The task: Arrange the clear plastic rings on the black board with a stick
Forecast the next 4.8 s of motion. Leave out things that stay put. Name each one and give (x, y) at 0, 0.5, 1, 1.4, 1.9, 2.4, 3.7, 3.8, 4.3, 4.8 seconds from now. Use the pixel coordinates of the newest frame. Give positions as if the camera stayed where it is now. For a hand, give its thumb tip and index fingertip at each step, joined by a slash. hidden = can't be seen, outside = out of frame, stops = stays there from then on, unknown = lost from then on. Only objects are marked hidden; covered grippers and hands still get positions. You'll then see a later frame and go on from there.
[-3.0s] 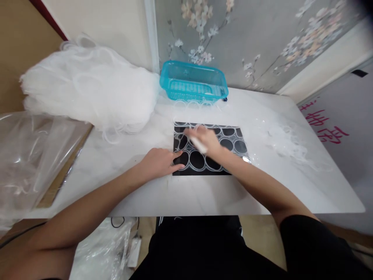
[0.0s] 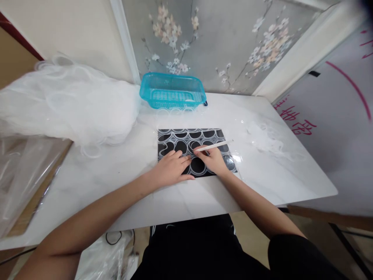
white stick: (213, 145) (201, 163) (217, 154) (230, 146) (222, 155) (252, 122) (246, 148) (245, 148) (244, 149) (245, 152)
left hand: (194, 178)/(191, 161) (194, 180)/(192, 161) (194, 179)/(192, 162) (206, 179)/(203, 158) (207, 180)/(205, 159) (207, 183)/(205, 159) (220, 158)/(219, 154) (222, 164)/(222, 158) (220, 167)/(222, 161) (220, 168)/(221, 160)
right hand: (196, 151)/(194, 151) (194, 159)/(190, 156) unknown

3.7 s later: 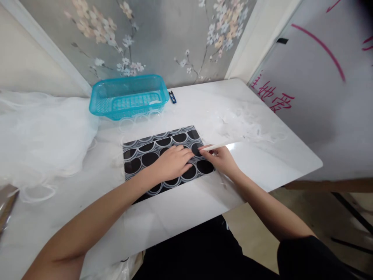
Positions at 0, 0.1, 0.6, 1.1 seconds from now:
left hand: (192, 164)/(193, 158) (195, 169)/(197, 161) (195, 173)/(198, 164) (194, 173)/(197, 164)

